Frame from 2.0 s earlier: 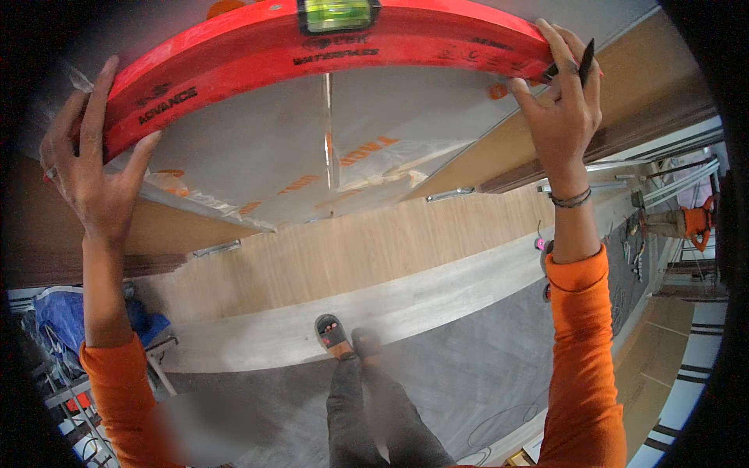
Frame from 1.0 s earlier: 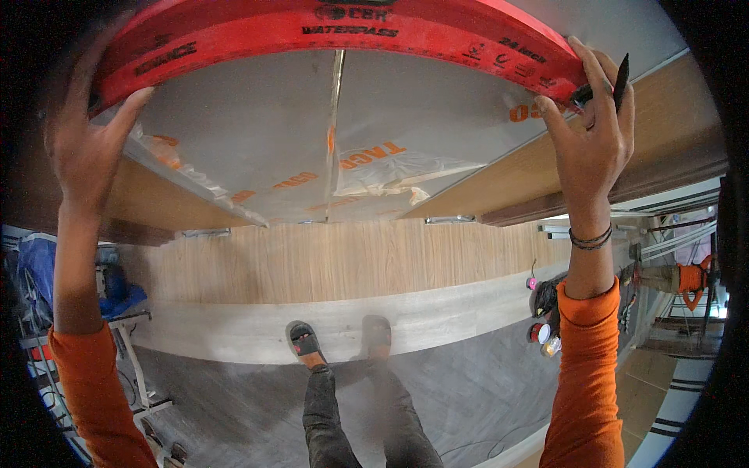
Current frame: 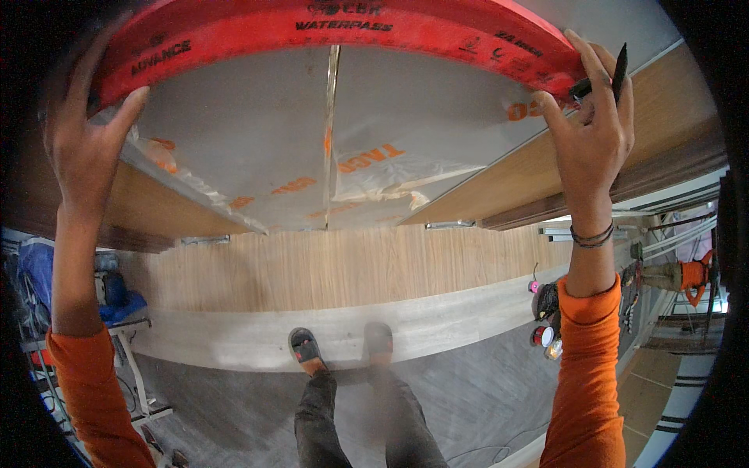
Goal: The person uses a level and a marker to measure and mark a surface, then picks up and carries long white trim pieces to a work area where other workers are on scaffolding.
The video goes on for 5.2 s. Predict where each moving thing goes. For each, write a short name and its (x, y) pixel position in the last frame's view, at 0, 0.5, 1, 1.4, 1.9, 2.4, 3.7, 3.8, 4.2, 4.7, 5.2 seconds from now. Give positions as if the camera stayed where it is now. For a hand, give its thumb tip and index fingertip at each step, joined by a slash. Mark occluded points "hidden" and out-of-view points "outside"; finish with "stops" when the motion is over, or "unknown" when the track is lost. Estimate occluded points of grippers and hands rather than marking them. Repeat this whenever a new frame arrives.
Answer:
red spirit level: (345, 14) (339, 1) outside (347, 5) (350, 14) (349, 14) (354, 18) (355, 17) (354, 17) (354, 16) (364, 16)
left hand: (118, 89)/(114, 28) (119, 84)/(114, 22) (119, 80)/(114, 18) (131, 86)/(120, 22) (130, 95)/(124, 25) (131, 87)/(120, 21) (308, 45)/(319, 49) (306, 43)/(318, 48) (307, 38)/(320, 44) (338, 23)/(334, 41) (370, 10)/(328, 33)

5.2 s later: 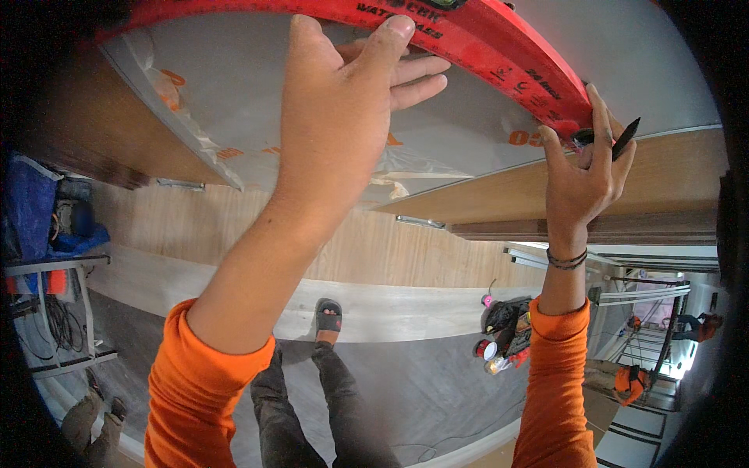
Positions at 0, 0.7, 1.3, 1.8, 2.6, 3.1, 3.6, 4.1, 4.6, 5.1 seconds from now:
left hand: (435, 18)/(383, 21) (422, 15)/(384, 19) (420, 15)/(376, 24) (417, 20)/(375, 21) (423, 2)/(385, 13) (421, 14)/(371, 22) (422, 14)/(378, 23) (416, 19)/(375, 19) (419, 24)/(374, 22) (420, 26)/(374, 19)

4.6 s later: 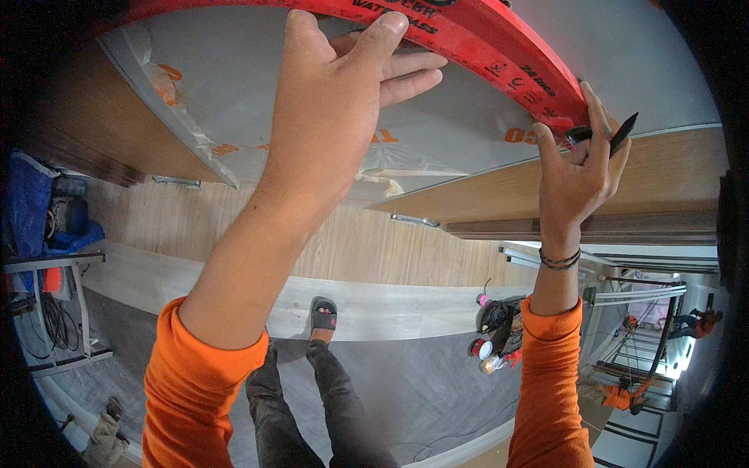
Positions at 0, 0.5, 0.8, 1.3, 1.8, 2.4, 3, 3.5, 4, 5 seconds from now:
left hand: (416, 20)/(371, 18) (417, 22)/(371, 15) (419, 14)/(373, 18) (413, 15)/(366, 23) (422, 14)/(374, 21) (427, 30)/(378, 24) (418, 11)/(378, 9) (429, 6)/(376, 11) (418, 18)/(365, 27) (419, 13)/(375, 22)

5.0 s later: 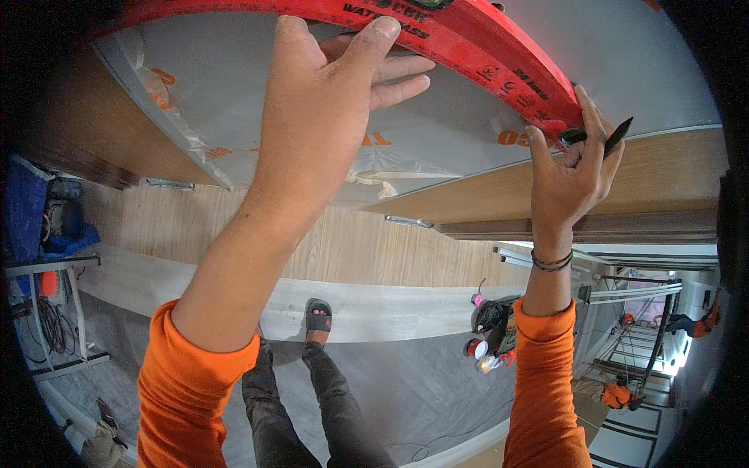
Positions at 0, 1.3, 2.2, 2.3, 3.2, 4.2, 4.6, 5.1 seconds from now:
black marker with white end: (614, 139) (627, 194) (600, 126) (571, 72) (537, 20) (519, 6) (608, 33) (615, 173)
left hand: (410, 17)/(366, 26) (394, 20)/(359, 29) (390, 25)/(359, 27) (391, 26)/(359, 23) (391, 31)/(357, 22) (393, 30)/(358, 18) (391, 23)/(359, 18) (412, 11)/(372, 17)
right hand: (537, 131)/(576, 91) (553, 156)/(608, 133) (567, 118)/(588, 90) (520, 60)/(547, 19) (474, 3)/outside outside (544, 3)/outside (546, 143)/(600, 132)

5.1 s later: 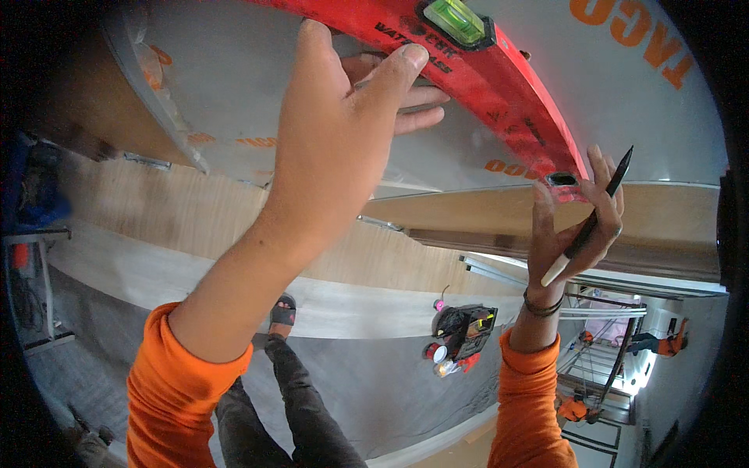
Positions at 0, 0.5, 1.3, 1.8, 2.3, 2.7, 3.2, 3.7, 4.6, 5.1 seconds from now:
red spirit level: (435, 41) (428, 35) (423, 31) (336, 184) (250, 338) (243, 361) (243, 320) (292, 207) (443, 47) (443, 49)
black marker with white end: (592, 219) (568, 193) (560, 174) (493, 261) (327, 364) (303, 375) (301, 334) (423, 275) (555, 184) (554, 184)
left hand: (440, 45)/(395, 38) (423, 52)/(381, 46) (417, 48)/(393, 27) (308, 207)/(283, 161) (242, 350)/(234, 331) (237, 370)/(236, 362) (234, 329)/(239, 326) (256, 236)/(249, 200) outside outside
right hand: (532, 181)/(586, 181) (509, 163)/(560, 165) (512, 151)/(552, 148) (456, 248)/(480, 256) (320, 372)/(322, 358) (298, 381)/(298, 365) (299, 340)/(299, 327) (391, 265)/(404, 265) (521, 154)/(556, 161) (520, 155)/(555, 161)

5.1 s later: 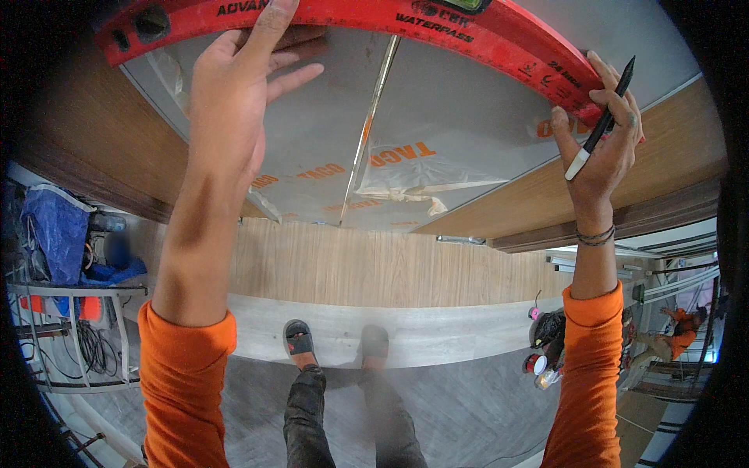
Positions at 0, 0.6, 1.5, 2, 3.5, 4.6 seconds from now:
red spirit level: (439, 18) (440, 17) (433, 26) (434, 25) (438, 30) outside
black marker with white end: (604, 119) (605, 119) (604, 119) (602, 118) (599, 122) (674, 101)
left hand: (291, 1)/(289, 19) (287, 3)/(291, 19) (275, 13)/(283, 27) (285, 14)/(294, 21) (290, 19)/(299, 27) outside
right hand: (562, 104)/(594, 93) (563, 105)/(594, 93) (564, 103)/(596, 87) (563, 104)/(594, 89) (564, 110)/(590, 95) (641, 85)/(670, 81)

